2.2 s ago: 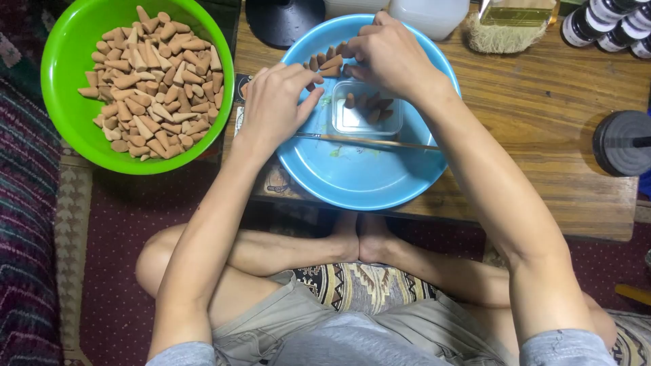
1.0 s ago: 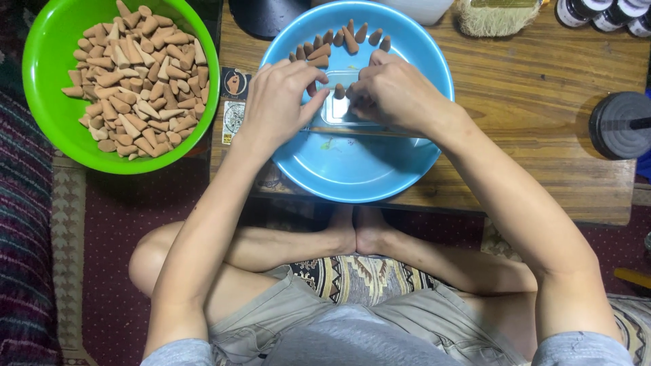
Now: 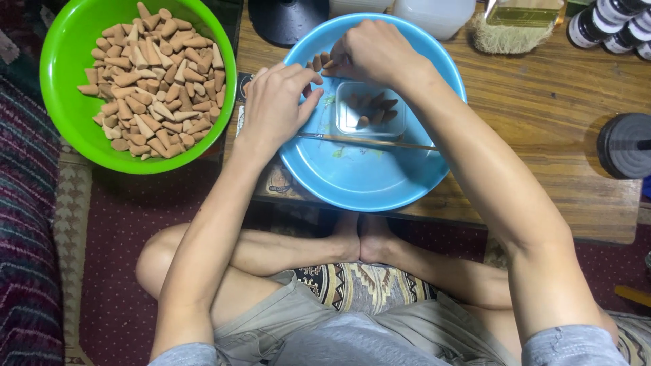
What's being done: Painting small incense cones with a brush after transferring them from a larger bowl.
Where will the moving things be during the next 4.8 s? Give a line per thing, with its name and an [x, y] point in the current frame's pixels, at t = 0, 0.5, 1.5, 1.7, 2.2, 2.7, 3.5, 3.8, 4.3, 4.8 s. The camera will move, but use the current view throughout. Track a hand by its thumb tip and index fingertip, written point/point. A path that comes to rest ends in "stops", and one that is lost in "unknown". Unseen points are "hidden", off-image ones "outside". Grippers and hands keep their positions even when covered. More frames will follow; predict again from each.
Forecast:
brown incense cone: [331, 68] [333, 60] [349, 115] stops
brown incense cone: [370, 53] [370, 53] [370, 53] [370, 53] [370, 53] [370, 53] [367, 51] [374, 60] [364, 77] [346, 101]
left hand: [319, 89]/[318, 83] [330, 68]/[328, 48] [349, 119]/[351, 106] [348, 119]/[346, 113] [347, 116]/[341, 115] [351, 113]/[350, 100] [342, 97]/[338, 83] [372, 71]/[367, 54] [362, 79]/[358, 76] [340, 98]/[335, 94]
right hand: [330, 72]/[343, 67] [345, 67]/[340, 58] [389, 83]/[385, 81] [398, 90]/[398, 82] [401, 91]/[400, 86] [389, 53]/[390, 55] [370, 37]/[383, 48] [367, 59]/[379, 62] [364, 88]/[362, 80] [352, 108]/[350, 102]

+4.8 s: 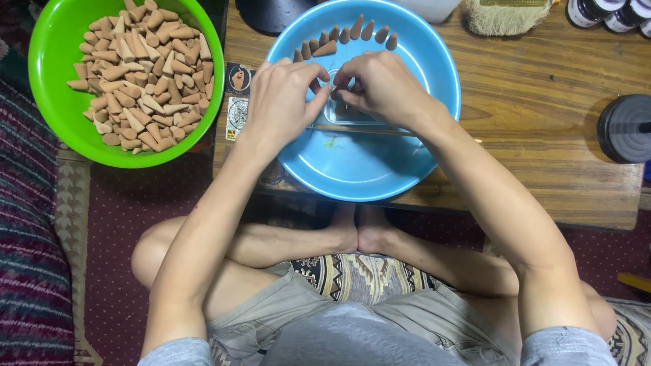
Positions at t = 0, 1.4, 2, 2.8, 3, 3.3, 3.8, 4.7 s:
brown incense cone: [344, 36] [344, 36] [358, 32] [354, 100] [353, 101] [353, 101] hidden hidden
left hand: [328, 87]/[323, 82] [325, 72]/[319, 64] [349, 53]/[344, 25] [339, 85]/[336, 69] [337, 88]/[336, 71] [338, 89]/[337, 72] [313, 61]/[312, 46] [321, 51]/[312, 26]
right hand: [342, 96]/[339, 91] [345, 34]/[352, 16] [357, 29]/[372, 30] [360, 101]/[357, 97] [358, 98]/[360, 96] [357, 98]/[359, 100] [348, 57]/[345, 46] [346, 51]/[345, 41]

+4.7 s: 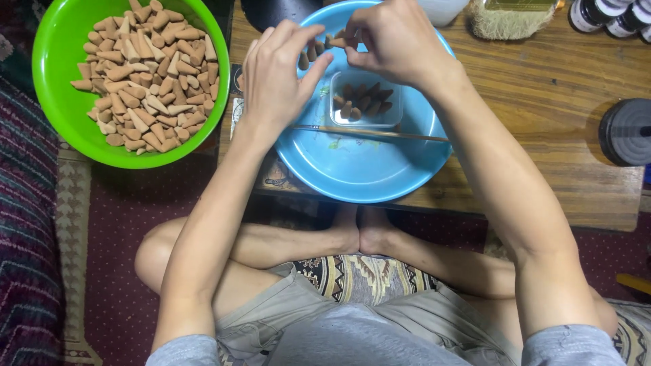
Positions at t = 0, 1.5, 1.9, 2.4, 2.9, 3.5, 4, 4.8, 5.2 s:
brown incense cone: [337, 42] [349, 93] [350, 98] hidden hidden hidden hidden hidden hidden
brown incense cone: [399, 46] [399, 46] [399, 46] [398, 45] [397, 45] [404, 43] [394, 102] [378, 118] [377, 119]
left hand: [330, 54]/[321, 29] [339, 86]/[341, 73] [339, 91]/[339, 80] [342, 86]/[338, 72] [367, 72]/[370, 59] [391, 66]/[394, 37] [379, 93]/[379, 77] [339, 102]/[339, 92] [339, 102]/[338, 93]
right hand: [353, 54]/[352, 44] [359, 101]/[360, 101] [353, 101]/[362, 107] [370, 78]/[366, 68] [397, 47]/[403, 30] [407, 46]/[407, 39] [399, 101]/[400, 100] [383, 117]/[379, 122] [384, 116]/[386, 126]

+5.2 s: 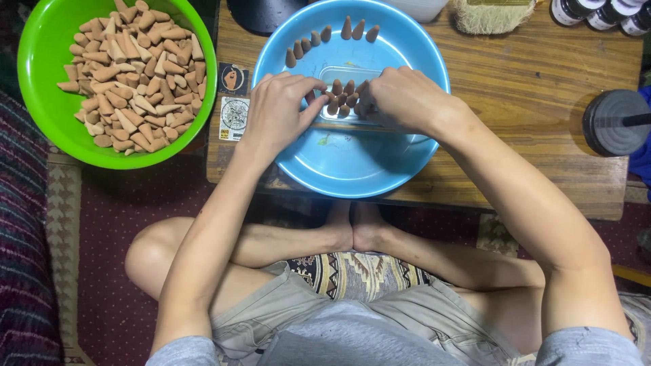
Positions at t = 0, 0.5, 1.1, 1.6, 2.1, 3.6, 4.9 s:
brown incense cone: [372, 34] [372, 34] [371, 36] [375, 44] [358, 99] hidden hidden
brown incense cone: [358, 30] [358, 30] [358, 30] [358, 30] [358, 30] [358, 30] [364, 44]
left hand: [326, 97]/[325, 88] [326, 83]/[323, 76] [339, 66]/[337, 55] [367, 63]/[368, 36] [359, 107]/[358, 92] [343, 110]/[337, 103] [359, 54]/[362, 38]
right hand: [371, 110]/[373, 120] [385, 46]/[374, 34] [374, 34]/[380, 31] [374, 41]/[383, 33] [366, 102]/[364, 100] [366, 61]/[362, 50] [367, 48]/[369, 45]

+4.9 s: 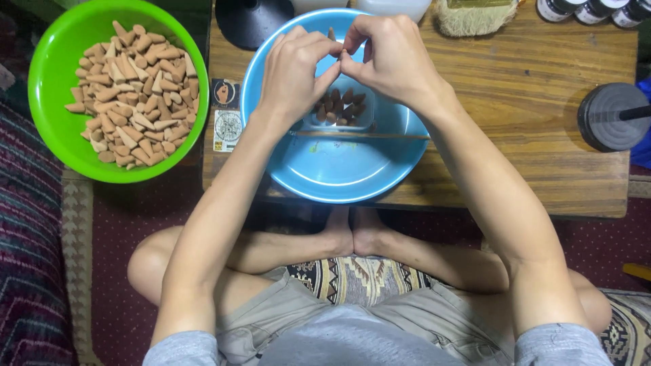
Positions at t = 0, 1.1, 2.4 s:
brown incense cone: [344, 54] [317, 113] hidden
left hand: [341, 64]/[342, 48] [310, 117]/[309, 109] [302, 116]/[302, 114]
right hand: [347, 57]/[349, 55] [318, 120]/[322, 118] [316, 113]/[329, 114]

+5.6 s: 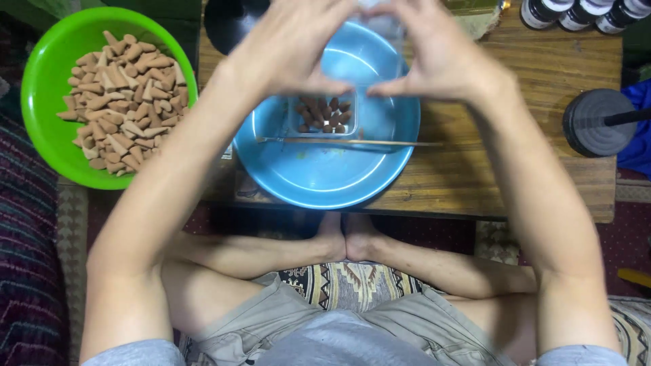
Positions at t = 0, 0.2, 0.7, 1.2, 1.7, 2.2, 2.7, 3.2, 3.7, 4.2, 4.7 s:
small clear plastic container: [323, 112] [323, 112] [323, 112] [323, 112] [323, 112] [323, 112] [323, 112] [323, 112] [323, 112] [322, 105] [334, 88]
clear plastic lid: [364, 36] [329, 103] [322, 106] [321, 109] [321, 110] [321, 109] [318, 108] [318, 110] [322, 105] [322, 102] [335, 85]
left hand: [343, 101]/[353, 30] [322, 136]/[325, 80] [320, 139]/[319, 67] [315, 107]/[310, 70] [318, 109]/[313, 75] [319, 111]/[307, 73] [321, 127]/[304, 72] [318, 145]/[300, 74] [317, 140]/[302, 73] [313, 136]/[308, 64] [325, 119]/[324, 50]
right hand: [364, 107]/[356, 28] [339, 137]/[331, 65] [334, 141]/[328, 78] [313, 133]/[316, 75] [312, 135]/[315, 76] [316, 138]/[319, 76] [314, 138]/[317, 75] [316, 146]/[315, 75] [336, 139]/[320, 73] [339, 140]/[318, 66] [352, 125]/[329, 58]

